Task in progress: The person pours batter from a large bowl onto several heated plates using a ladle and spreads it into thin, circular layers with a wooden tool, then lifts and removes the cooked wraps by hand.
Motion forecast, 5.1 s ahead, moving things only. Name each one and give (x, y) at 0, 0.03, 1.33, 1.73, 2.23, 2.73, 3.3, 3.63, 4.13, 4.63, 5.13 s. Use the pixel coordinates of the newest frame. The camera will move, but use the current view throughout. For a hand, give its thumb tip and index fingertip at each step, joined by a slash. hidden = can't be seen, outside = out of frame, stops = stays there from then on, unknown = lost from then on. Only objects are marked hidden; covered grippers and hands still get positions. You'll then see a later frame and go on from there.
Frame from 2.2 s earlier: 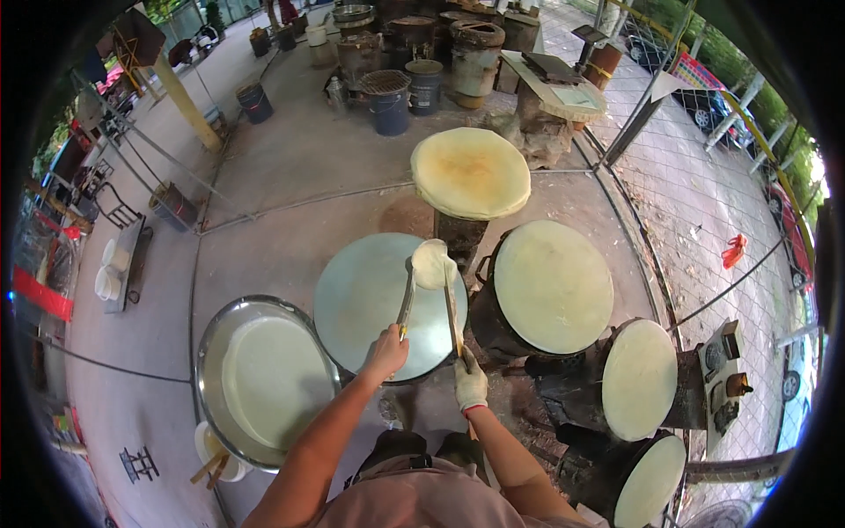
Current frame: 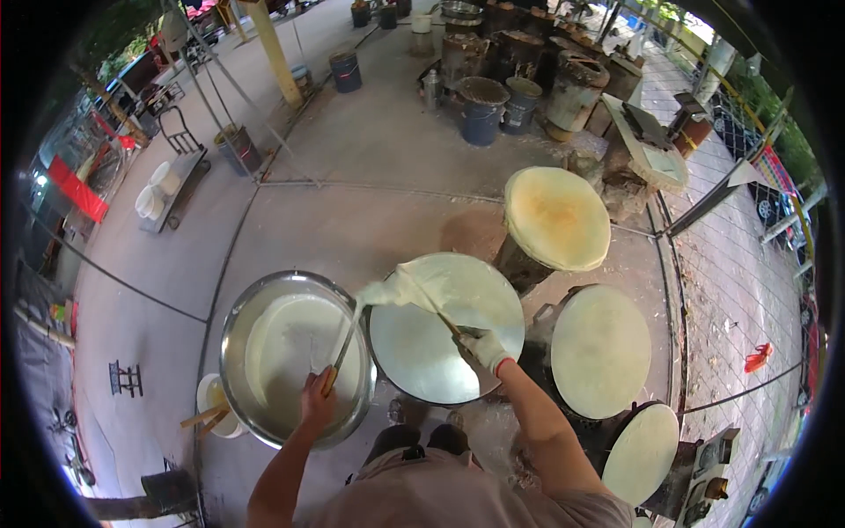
metal ladle with yellow handle: (350, 333) (349, 333) (391, 405) (374, 409) (259, 395) (249, 427) (341, 443) (388, 449) (379, 431) (368, 415) (383, 417)
long flat wooden spreader: (442, 317) (444, 325) (447, 363) (457, 384) (408, 401) (414, 401) (478, 386) (490, 377) (511, 341) (477, 360) (487, 366)
left hand: (327, 391)/(329, 370) (331, 393)/(330, 373) (380, 471)/(376, 458) (354, 467)/(351, 453) (278, 468)/(281, 457) (271, 484)/(271, 473) (347, 497)/(353, 487) (388, 502)/(395, 492) (375, 488)/(383, 475) (362, 472)/(368, 462) (380, 473)/(385, 463)
right hand: (464, 340)/(463, 335) (457, 343)/(454, 339) (473, 369)/(468, 369) (485, 406)/(476, 404) (394, 419)/(398, 411) (406, 423)/(410, 417) (475, 425)/(477, 419) (494, 408)/(497, 405) (514, 370)/(520, 362) (489, 394)/(491, 382) (490, 394)/(495, 384)

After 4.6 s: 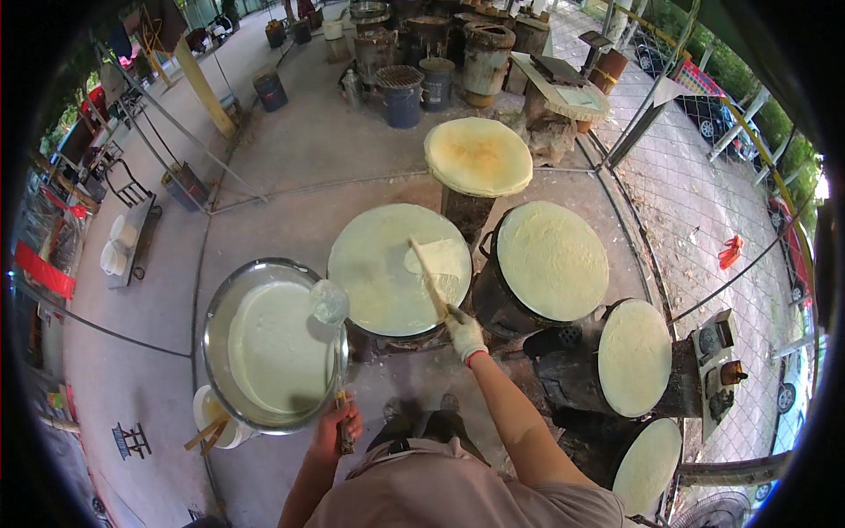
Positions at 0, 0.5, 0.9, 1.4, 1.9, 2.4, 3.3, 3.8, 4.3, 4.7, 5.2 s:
metal ladle with yellow handle: (337, 346) (350, 342) (367, 359) (369, 357) (383, 326) (353, 352) outside outside outside outside outside
long flat wooden spreader: (433, 290) (445, 293) (429, 285) (434, 266) (414, 333) (429, 347) outside outside outside outside hidden
left hand: (345, 407)/(349, 397) (361, 402)/(364, 393) (382, 411)/(382, 403) (386, 402)/(387, 403) (399, 352)/(396, 356) (358, 390)/(359, 393) outside outside outside outside outside
right hand: (453, 319)/(454, 310) (454, 318)/(458, 310) (449, 297)/(448, 290) (453, 285)/(451, 280) (429, 357)/(427, 359) (438, 377)/(438, 364) outside outside outside outside outside

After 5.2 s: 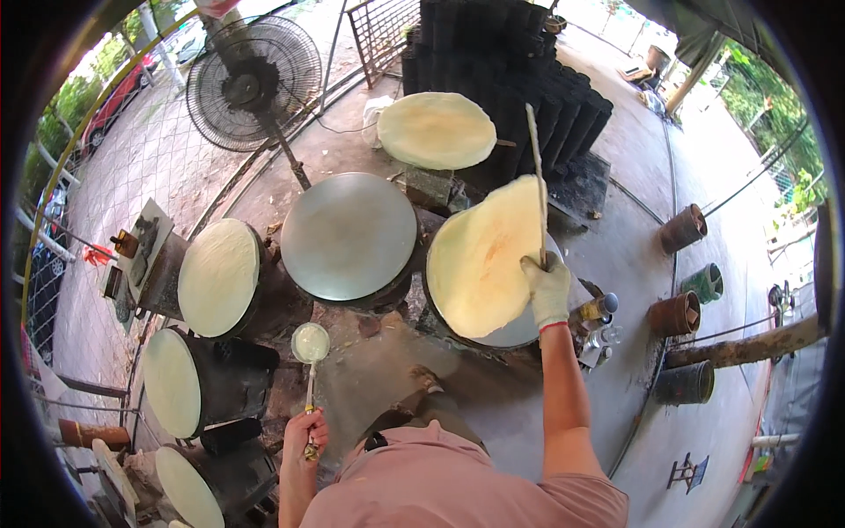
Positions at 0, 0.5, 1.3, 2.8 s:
metal ladle with yellow handle: (312, 376) (296, 364) (290, 378) outside
long flat wooden spreader: (543, 205) (465, 64) (402, 152) outside
thin round cooked wrap: (487, 257) (480, 167) (428, 121) hidden
left hand: (315, 412)/(318, 410) (311, 394)/(314, 391) (311, 404)/(315, 405) outside
right hand: (527, 260)/(530, 256) (497, 104)/(500, 101) (432, 164)/(433, 158) outside

